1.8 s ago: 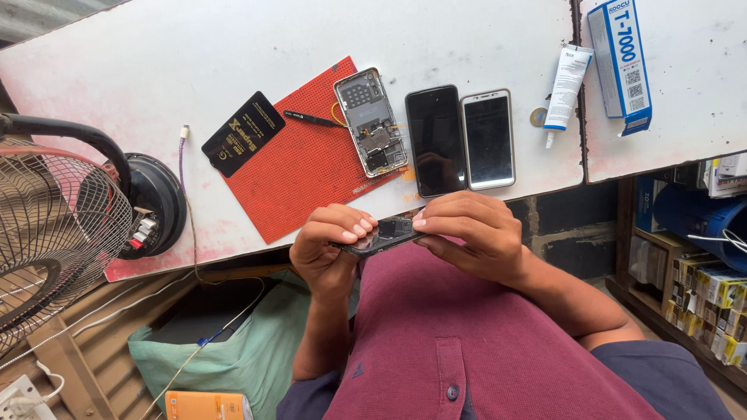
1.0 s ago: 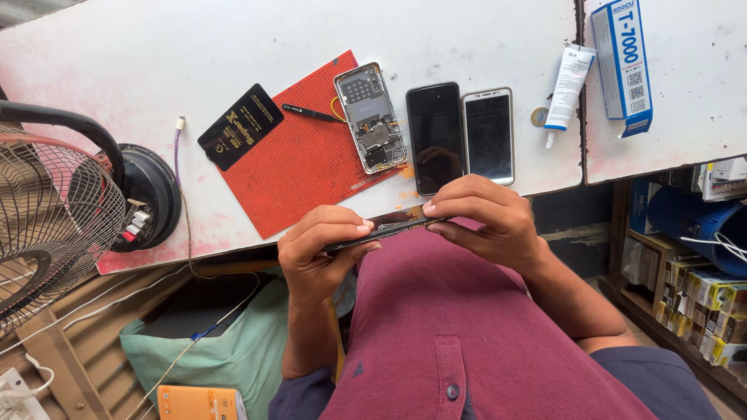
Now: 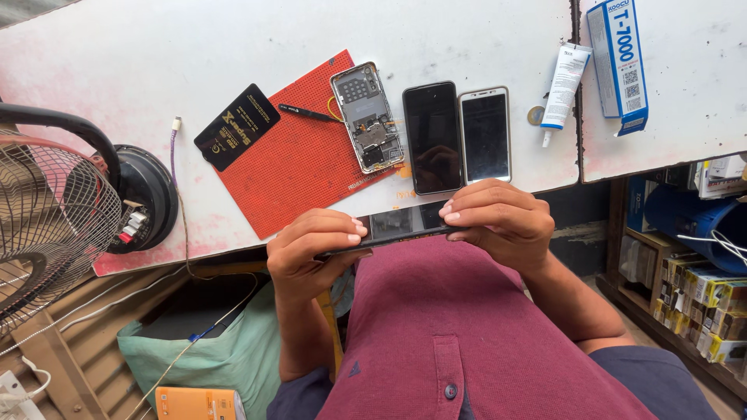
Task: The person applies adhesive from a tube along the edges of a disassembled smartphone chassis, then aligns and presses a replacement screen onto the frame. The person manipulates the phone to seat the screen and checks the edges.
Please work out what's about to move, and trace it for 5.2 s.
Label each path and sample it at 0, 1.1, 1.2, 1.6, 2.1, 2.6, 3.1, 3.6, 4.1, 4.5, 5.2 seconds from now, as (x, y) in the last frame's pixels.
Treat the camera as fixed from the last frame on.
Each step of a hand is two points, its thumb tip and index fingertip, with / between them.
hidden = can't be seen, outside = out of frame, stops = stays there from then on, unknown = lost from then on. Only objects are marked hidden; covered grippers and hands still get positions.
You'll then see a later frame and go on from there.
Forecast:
backless black smartphone with exposed battery: (399, 226) (409, 220) (410, 220) (409, 216) (412, 215) (386, 196) (382, 182) (409, 206) (414, 215) (417, 222) (420, 220)
left hand: (372, 253)/(356, 235) (406, 247)/(398, 211) (415, 248)/(405, 212) (409, 241)/(404, 219) (398, 234)/(389, 214) (339, 190)/(339, 176) (356, 182)/(328, 161) (384, 220)/(385, 183) (402, 227)/(410, 178) stops
right hand: (447, 240)/(451, 219) (432, 226)/(432, 207) (429, 227)/(428, 208) (425, 234)/(429, 206) (432, 228)/(435, 197) (432, 210)/(425, 183) (434, 199)/(431, 166) (448, 183)/(452, 146) (445, 173)/(438, 151) (452, 170)/(444, 165) (447, 169)/(441, 156)

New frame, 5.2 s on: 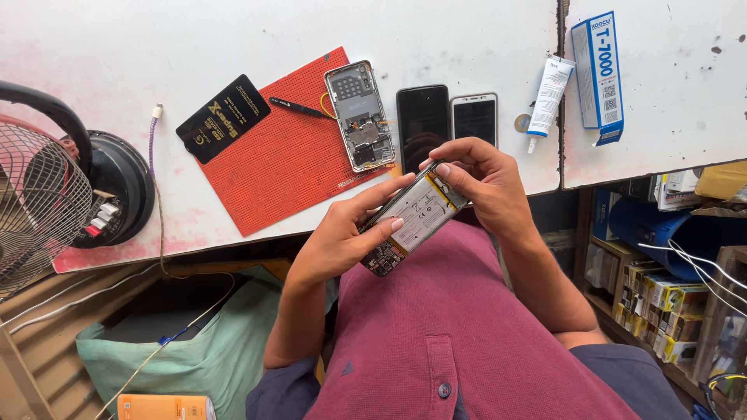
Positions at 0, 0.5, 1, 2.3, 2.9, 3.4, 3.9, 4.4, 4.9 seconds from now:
backless black smartphone with exposed battery: (413, 217) (413, 217) (412, 216) (402, 189) (414, 213) (408, 227) (403, 233) stops
left hand: (397, 223)/(410, 177) (401, 223)/(411, 175) (402, 224)/(412, 176) (410, 214)/(349, 151) (364, 210)/(347, 177) (358, 209)/(343, 207) (354, 201)/(341, 197) (354, 204)/(343, 199) (353, 207)/(344, 204)
right hand: (441, 168)/(435, 155) (442, 168)/(436, 156) (444, 169)/(440, 157) (429, 216)/(431, 160) (436, 239)/(443, 204) (428, 251)/(438, 225) (424, 266)/(434, 236) stops

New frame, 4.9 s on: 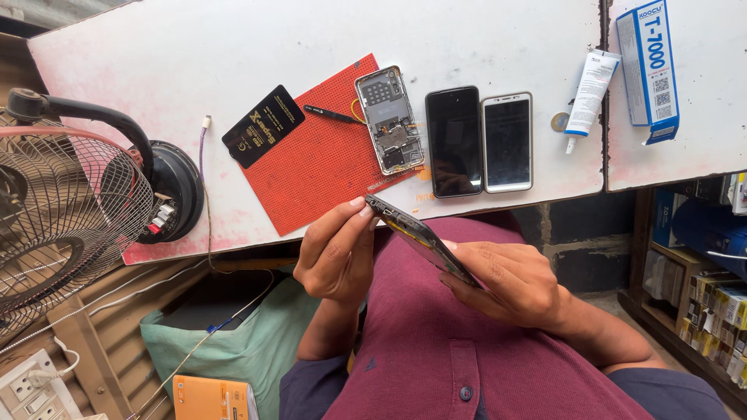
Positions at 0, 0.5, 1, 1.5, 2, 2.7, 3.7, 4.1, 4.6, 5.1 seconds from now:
left hand: (375, 211)/(365, 208) (375, 217)/(367, 216) (374, 227)/(368, 220) (384, 219)/(377, 205) (383, 216)/(376, 212) (383, 212)/(376, 214) (375, 210)/(370, 210) stops
right hand: (444, 273)/(450, 243) (446, 280)/(455, 249) (446, 279)/(452, 252) (447, 270)/(452, 243) (447, 274)/(452, 247) (453, 272)/(463, 247) (461, 285)/(465, 241) (455, 291)/(459, 237) (453, 289)/(455, 235) (453, 293)/(460, 246)

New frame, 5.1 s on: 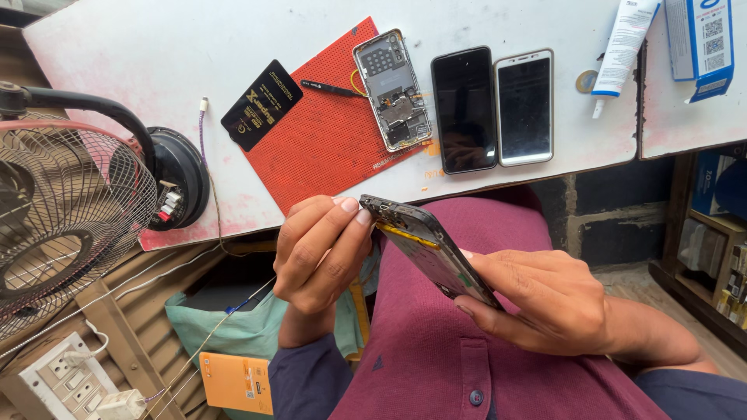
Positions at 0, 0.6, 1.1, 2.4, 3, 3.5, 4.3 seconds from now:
backless black smartphone with exposed battery: (427, 251) (443, 257) (443, 270) (454, 243) (456, 252) (458, 245) (436, 182)
left hand: (373, 211)/(367, 211) (374, 221)/(376, 231) (356, 239)/(366, 242) (359, 215)/(364, 209) (393, 237)/(383, 205) (393, 230)/(385, 201) (365, 165)/(359, 148)
right hand: (460, 297)/(466, 248) (483, 298)/(485, 245) (489, 299)/(480, 243) (498, 277)/(488, 227) (489, 274)/(498, 246) (493, 270)/(499, 235) (482, 231)/(487, 169)

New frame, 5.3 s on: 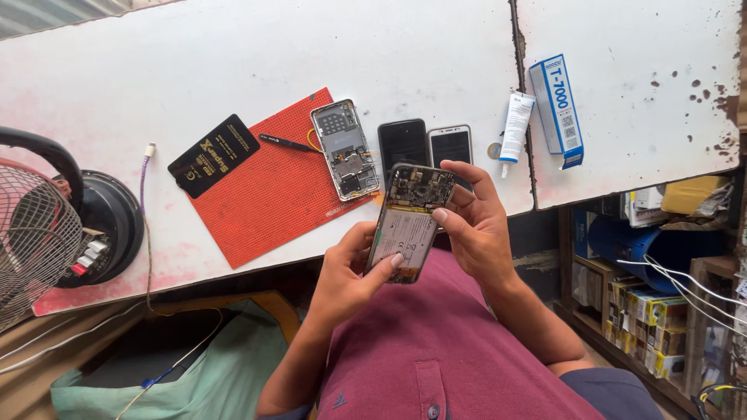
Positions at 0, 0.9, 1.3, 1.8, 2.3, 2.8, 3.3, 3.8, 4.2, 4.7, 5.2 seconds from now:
backless black smartphone with exposed battery: (409, 224) (433, 245) (437, 258) (439, 261) (433, 258) (414, 250) (341, 208) (323, 243) (313, 234) (321, 238) (323, 240)
left hand: (397, 260)/(395, 231) (399, 272)/(401, 251) (400, 282)/(406, 263) (402, 283)/(408, 264) (400, 278)/(404, 260) (395, 275)/(391, 254) (345, 238)/(334, 221) (278, 232)/(286, 171) (298, 224)/(291, 182) (319, 228)/(304, 201) (324, 230)/(308, 204)
right hand: (437, 215)/(447, 166) (460, 236)/(472, 198) (463, 254)/(481, 217) (466, 254)/(480, 222) (462, 249)/(476, 215) (441, 232)/(453, 199) (368, 228)/(364, 199) (343, 253)/(325, 235) (342, 236)/(335, 226) (348, 234)/(345, 230) (350, 236)/(349, 232)

